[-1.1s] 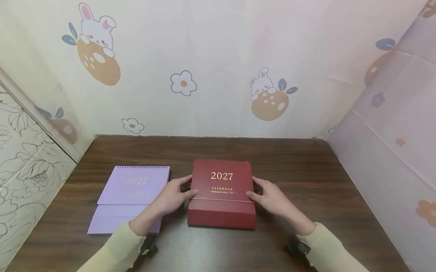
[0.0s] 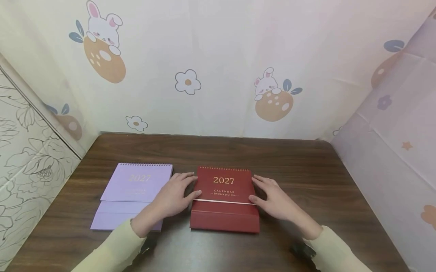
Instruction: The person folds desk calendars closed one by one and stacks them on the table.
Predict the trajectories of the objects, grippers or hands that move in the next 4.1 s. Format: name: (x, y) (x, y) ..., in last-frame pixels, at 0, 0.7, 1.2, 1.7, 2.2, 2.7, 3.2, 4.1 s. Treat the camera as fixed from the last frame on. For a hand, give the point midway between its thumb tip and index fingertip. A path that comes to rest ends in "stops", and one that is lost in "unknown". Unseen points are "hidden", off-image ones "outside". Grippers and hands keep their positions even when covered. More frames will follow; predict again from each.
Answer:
left hand: (206, 186) (217, 209) (222, 215) (222, 215) (216, 201) (203, 196) (204, 197) (200, 192)
right hand: (257, 189) (246, 212) (246, 216) (246, 217) (252, 200) (261, 203) (260, 203) (257, 198)

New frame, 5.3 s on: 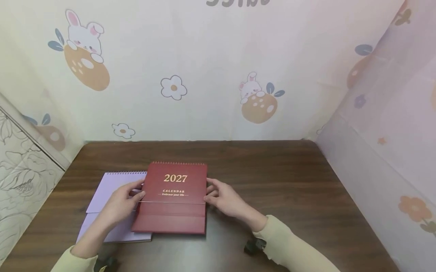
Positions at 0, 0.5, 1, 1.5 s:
dark red 2027 desk calendar: (173, 196) (152, 198) (138, 200) (130, 202)
left hand: (151, 188) (133, 190) (123, 191) (117, 192)
right hand: (210, 188) (188, 189) (174, 191) (163, 196)

